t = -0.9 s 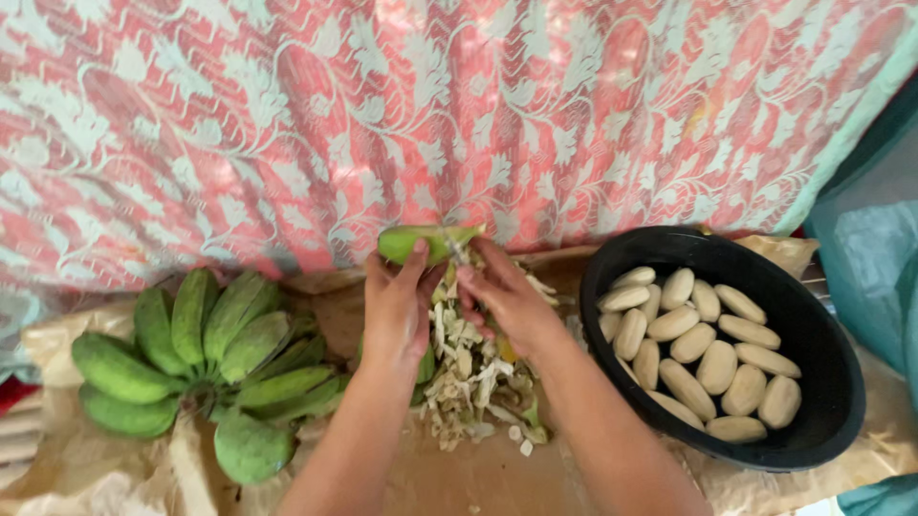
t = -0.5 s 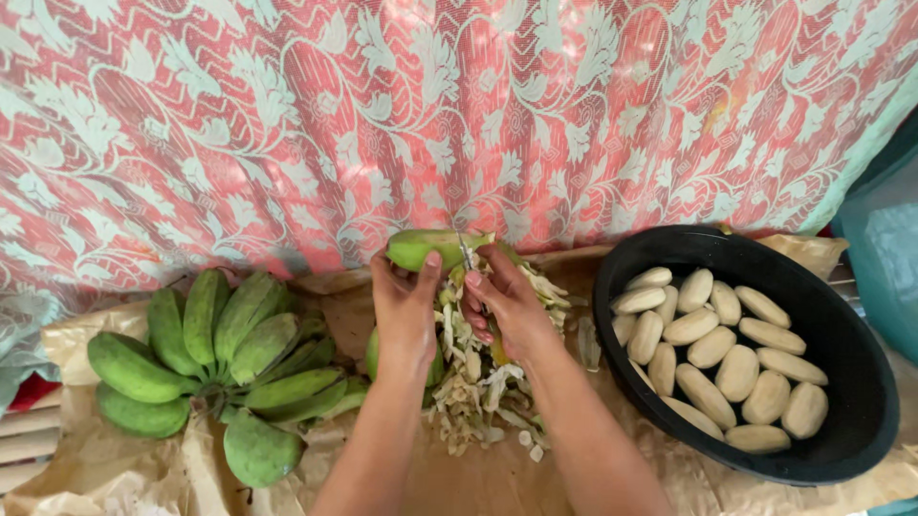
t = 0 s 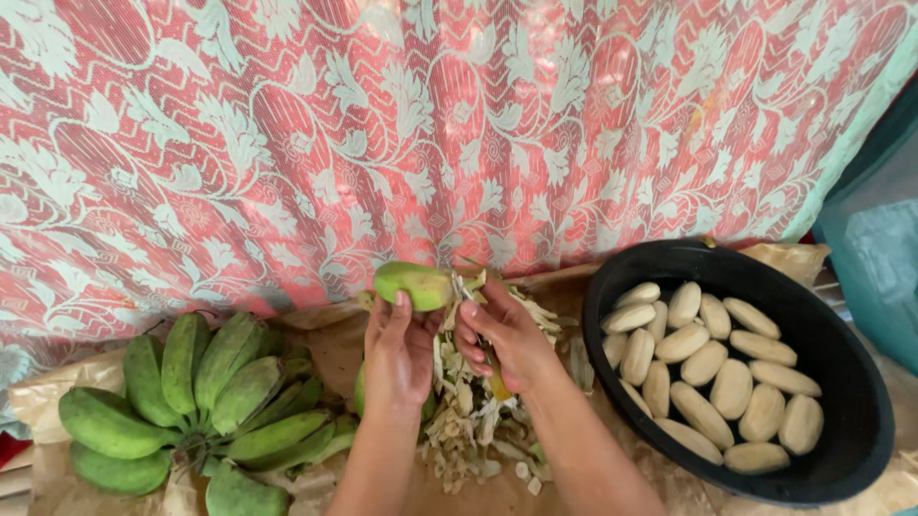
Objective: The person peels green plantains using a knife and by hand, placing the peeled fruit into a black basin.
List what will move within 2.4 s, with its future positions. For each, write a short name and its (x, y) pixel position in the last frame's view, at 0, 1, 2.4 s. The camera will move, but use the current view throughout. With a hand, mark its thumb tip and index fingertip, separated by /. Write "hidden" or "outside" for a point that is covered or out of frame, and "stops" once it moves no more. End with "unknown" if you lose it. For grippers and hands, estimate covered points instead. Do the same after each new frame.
green plantain: (413, 285) (426, 315) (402, 291)
yellow-handled knife: (479, 337) (517, 331) (487, 331)
left hand: (404, 296)/(404, 278) (442, 330)/(419, 295) (389, 290)/(401, 277)
right hand: (466, 308)/(457, 271) (492, 306)/(489, 290) (460, 323)/(456, 275)

